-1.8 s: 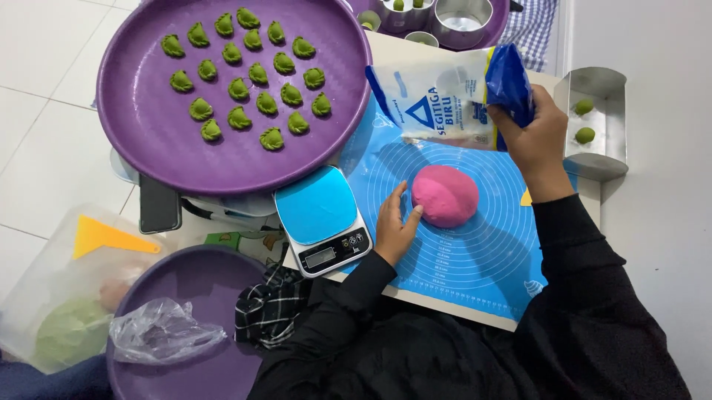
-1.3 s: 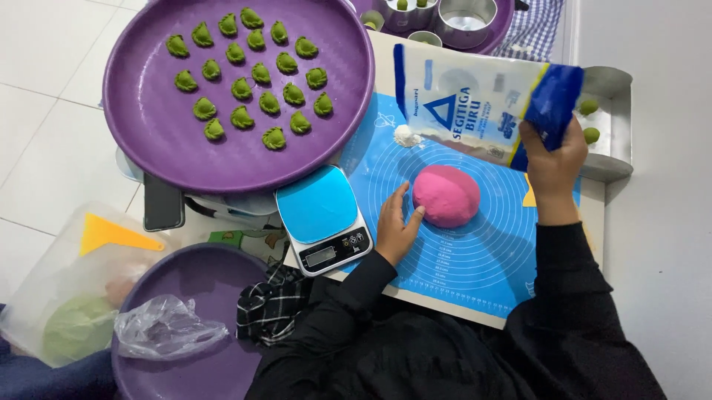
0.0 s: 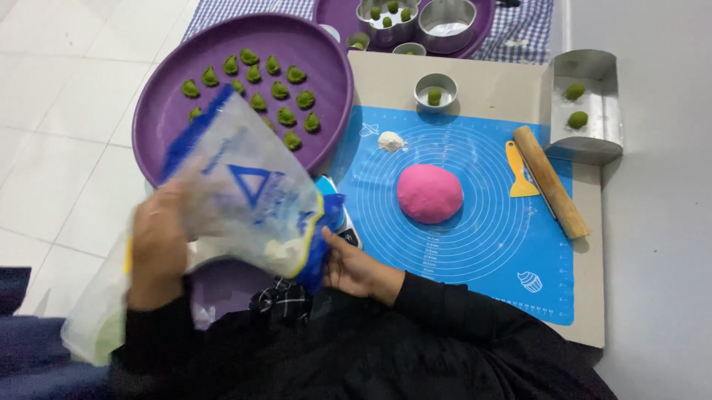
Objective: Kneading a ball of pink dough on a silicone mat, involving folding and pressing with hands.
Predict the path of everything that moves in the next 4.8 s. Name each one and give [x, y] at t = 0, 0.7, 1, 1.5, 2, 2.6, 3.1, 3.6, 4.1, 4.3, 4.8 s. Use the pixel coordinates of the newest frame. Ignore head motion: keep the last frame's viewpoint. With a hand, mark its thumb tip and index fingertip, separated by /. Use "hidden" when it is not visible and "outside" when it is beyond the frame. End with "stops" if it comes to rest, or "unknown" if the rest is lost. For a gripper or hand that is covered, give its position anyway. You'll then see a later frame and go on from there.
blue and white flour bag: [254, 191] [100, 209] [133, 225] [136, 233] [136, 227] stops
pink dough ball: [429, 193] [429, 193] [429, 193] [429, 193] [429, 193] [410, 199] [421, 173] [422, 205] [418, 216] stops
left hand: [186, 172]/[213, 170] [59, 212]/[71, 201] [142, 233]/[146, 231] [108, 232]/[122, 235] [334, 181]/[329, 160] [404, 193]/[393, 175] [423, 177]/[411, 150] [434, 187]/[426, 162] [396, 191]/[403, 169] [359, 185]/[372, 171] [355, 181]/[372, 172]
right hand: [331, 225]/[307, 238] [372, 245]/[352, 249] [369, 248]/[351, 250] [391, 234]/[370, 231] [457, 169]/[458, 161] [424, 186]/[419, 176] [422, 177]/[429, 148] [414, 185]/[417, 172] [421, 175]/[414, 174] [394, 158]/[394, 147] [367, 162]/[358, 151]

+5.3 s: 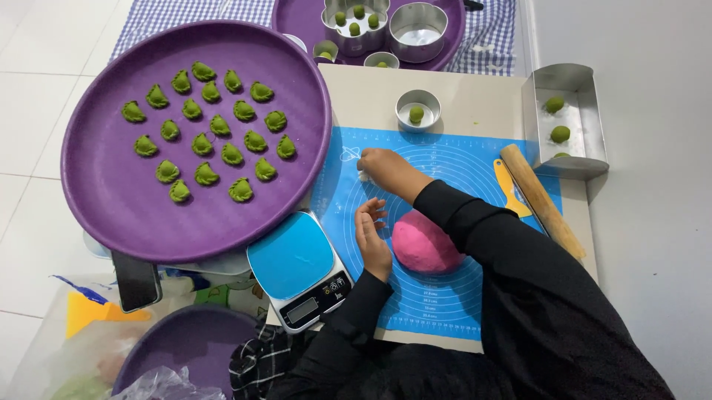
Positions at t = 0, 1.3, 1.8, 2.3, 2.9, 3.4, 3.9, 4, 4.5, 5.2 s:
pink dough ball: [427, 242] [430, 242] [423, 245] [446, 230] [442, 204] [449, 216] [436, 215] [434, 215] [433, 231] [443, 230]
left hand: [363, 214]/[379, 200] [417, 229]/[416, 212] [388, 236]/[399, 202] [379, 233]/[393, 200] [424, 254]/[410, 213] [434, 229]/[405, 202] [438, 217]/[417, 183] [432, 214]/[419, 185] [427, 218]/[433, 191] [455, 244]/[439, 203]
right hand: [367, 169]/[362, 171] [420, 264]/[425, 214] [419, 255]/[418, 229] [450, 219]/[453, 210] [414, 246]/[433, 195] [458, 222]/[476, 187] [417, 191]/[421, 184] [414, 201]/[421, 186] [412, 257]/[432, 205] [442, 216]/[434, 193]

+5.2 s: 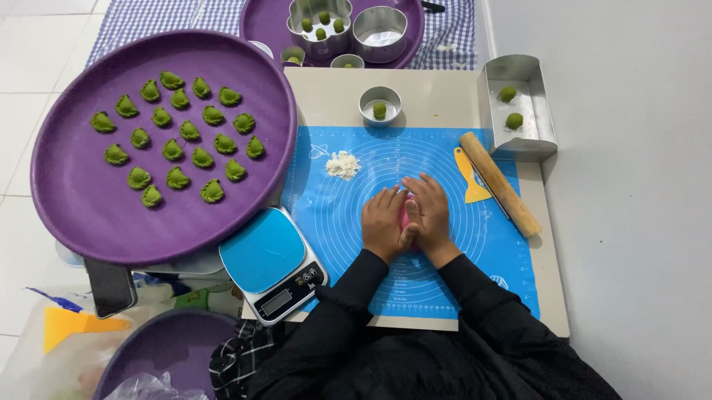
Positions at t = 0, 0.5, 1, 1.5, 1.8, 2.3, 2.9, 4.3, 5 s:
left hand: [420, 229]/[406, 193] [398, 225]/[391, 194] [390, 209]/[392, 184] [437, 245]/[433, 188] [424, 205]/[431, 164] [388, 181]/[388, 153] [401, 229]/[391, 184] [412, 216]/[398, 188] [374, 206]/[371, 180]
right hand: [408, 204]/[401, 182] [419, 184]/[411, 177] [425, 212]/[415, 185] [437, 225]/[417, 199] [418, 185]/[418, 165] [413, 167]/[401, 158] [427, 235]/[393, 173] [341, 176]/[344, 172] [375, 179]/[372, 179]

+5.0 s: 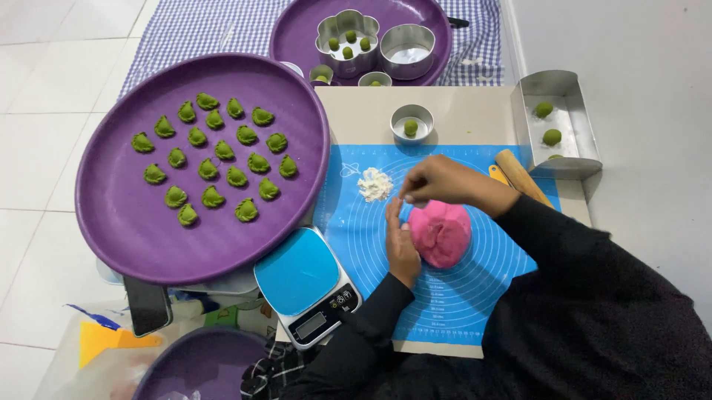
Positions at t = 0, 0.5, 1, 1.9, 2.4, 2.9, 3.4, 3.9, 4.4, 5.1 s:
pink dough ball: [439, 232] [439, 232] [447, 233] [444, 229] [443, 231] [442, 239] [454, 238] [479, 196] [458, 196] [449, 203]
left hand: [407, 226]/[402, 199] [421, 221]/[412, 195] [458, 256]/[445, 210] [450, 249]/[438, 217] [449, 249]/[413, 211] [434, 253]/[422, 210] [419, 247]/[403, 208] [459, 263]/[439, 226] [443, 272]/[425, 236] [420, 243]/[388, 213]
right hand: [408, 199]/[405, 199] [435, 249]/[422, 221] [434, 252]/[436, 211] [452, 221]/[448, 212] [443, 202]/[444, 198] [412, 256]/[431, 199] [455, 229]/[453, 206] [479, 186]/[485, 164] [450, 227]/[463, 188] [435, 186]/[445, 165]

